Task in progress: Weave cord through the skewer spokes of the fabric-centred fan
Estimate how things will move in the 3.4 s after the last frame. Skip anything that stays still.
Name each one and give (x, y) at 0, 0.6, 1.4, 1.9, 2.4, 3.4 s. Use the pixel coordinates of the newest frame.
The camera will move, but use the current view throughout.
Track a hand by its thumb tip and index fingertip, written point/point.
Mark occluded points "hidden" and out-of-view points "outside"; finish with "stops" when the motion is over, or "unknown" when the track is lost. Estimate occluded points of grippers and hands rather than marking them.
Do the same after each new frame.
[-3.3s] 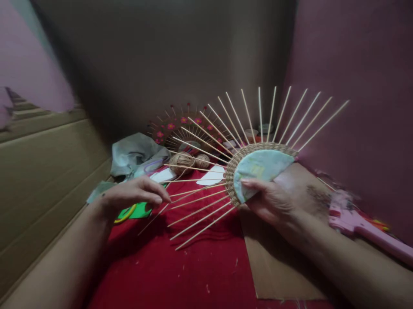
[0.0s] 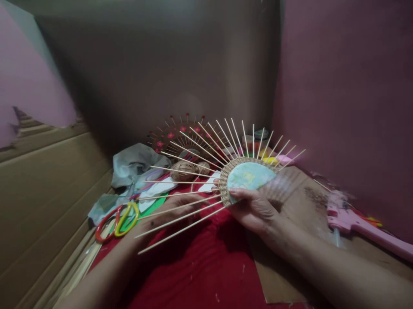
skewer fan with blue fabric centre: (245, 172) (249, 169) (247, 171) (241, 176) (239, 176) (234, 180)
thin tan weaving cord: hidden (173, 199) (171, 208) (183, 204) (198, 200) (198, 194)
right hand: (231, 194)/(231, 176) (230, 193)/(235, 181) (228, 195)/(235, 188) (227, 198)/(223, 190) (223, 195)/(226, 190) (226, 197)/(226, 193)

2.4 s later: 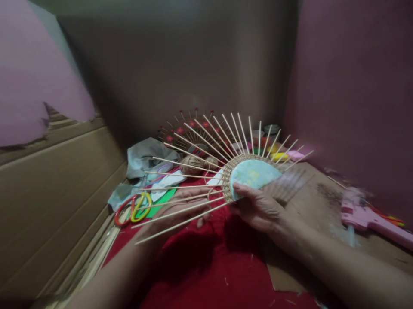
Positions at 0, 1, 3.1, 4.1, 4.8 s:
skewer fan with blue fabric centre: (249, 169) (244, 173) (256, 166) (269, 162) (255, 170)
thin tan weaving cord: (208, 191) (208, 185) hidden (202, 201) (205, 202)
left hand: (211, 204)/(219, 191) (219, 206)/(227, 195) unknown
right hand: (233, 187)/(236, 183) (236, 189)/(235, 185) (238, 188)/(243, 180) (237, 182)/(240, 179) (226, 195)/(229, 191)

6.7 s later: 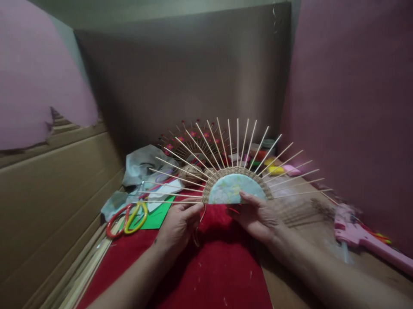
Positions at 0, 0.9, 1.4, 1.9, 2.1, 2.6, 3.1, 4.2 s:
thin tan weaving cord: (196, 233) (196, 237) (195, 239) (196, 240) (196, 239) (196, 240) (205, 237) (210, 236)
left hand: (206, 205)/(205, 207) (204, 204)/(202, 209) (204, 206)/(205, 209) (205, 206)/(205, 209) (206, 206)/(207, 210) (207, 206)/(209, 210) (209, 210)/(211, 209) (215, 213)/(214, 209)
right hand: (240, 193)/(239, 190) (237, 201)/(239, 197) (236, 201)/(237, 197) (235, 201)/(238, 199) (236, 201)/(239, 198) (236, 200)/(239, 198) (236, 200)/(239, 196) (234, 203)/(232, 200)

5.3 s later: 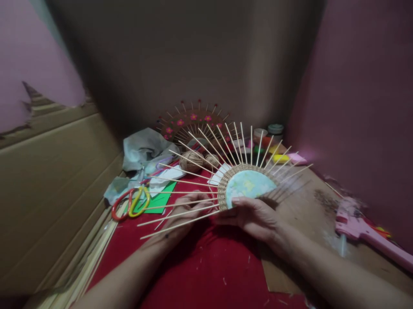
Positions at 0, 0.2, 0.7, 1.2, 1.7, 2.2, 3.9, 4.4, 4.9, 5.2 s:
skewer fan with blue fabric centre: (245, 179) (243, 179) (249, 176) (252, 176) (253, 177) (248, 176) (236, 185) stops
thin tan weaving cord: (208, 196) (207, 193) (195, 198) (178, 194) (174, 193) (178, 185) (188, 185) (194, 188) (202, 193) (201, 193)
left hand: (213, 203)/(212, 205) (213, 205)/(212, 204) (193, 204)/(190, 209) (169, 200)/(163, 207) (156, 198)/(154, 198) (175, 189)/(173, 190) (185, 184)/(184, 184) unknown
right hand: (235, 205)/(234, 204) (233, 207)/(232, 201) (238, 197)/(241, 193) (238, 194)/(242, 190) (237, 194)/(241, 191) (238, 197)/(240, 194) (232, 217)/(226, 204) (233, 214)/(225, 203) (233, 212)/(227, 203) (234, 213)/(228, 205)

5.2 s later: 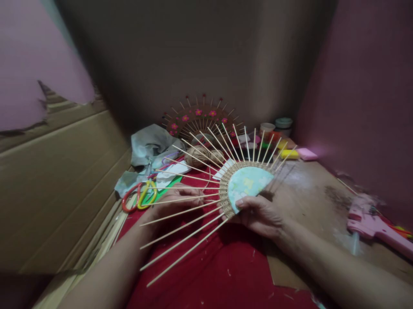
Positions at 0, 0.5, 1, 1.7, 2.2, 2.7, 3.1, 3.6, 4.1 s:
skewer fan with blue fabric centre: (243, 179) (243, 178) (253, 173) (253, 174) (234, 190) (236, 188) (245, 183) (254, 175) (254, 175)
thin tan weaving cord: (205, 187) (195, 190) (185, 192) (184, 183) (196, 182) (192, 181) (184, 182) (172, 170) (170, 168)
right hand: (238, 207)/(232, 199) (238, 205)/(234, 197) (241, 196)/(247, 193) (240, 196)/(245, 191) (241, 220)/(228, 203) (241, 216)/(226, 200) (246, 207)/(235, 188) (252, 197)/(240, 176) (252, 197)/(239, 176)

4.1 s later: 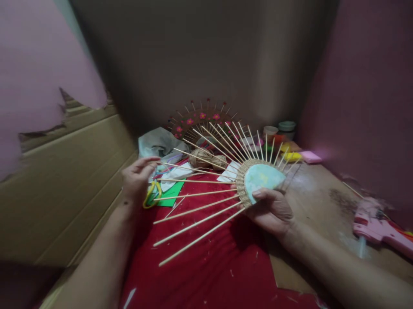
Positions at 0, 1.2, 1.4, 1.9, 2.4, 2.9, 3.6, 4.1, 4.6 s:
skewer fan with blue fabric centre: (257, 176) (253, 178) (252, 178) (255, 176) (251, 181) (246, 186) (242, 188) stops
thin tan weaving cord: (176, 168) (201, 183) (201, 183) (194, 186) (194, 181) (212, 191) (212, 191) (209, 186) (205, 180)
left hand: (156, 166)/(157, 161) (199, 188)/(198, 192) (198, 187)/(197, 192) (169, 183)/(168, 185) (186, 178)/(185, 180) (212, 202)/(222, 188) (220, 197)/(225, 196) unknown
right hand: (255, 197)/(242, 176) (251, 203)/(250, 191) (251, 203)/(250, 192) (251, 199)/(250, 190) (252, 204)/(236, 184) (251, 215)/(230, 197) (243, 208)/(226, 197) (244, 214)/(228, 188) (245, 214)/(228, 194)

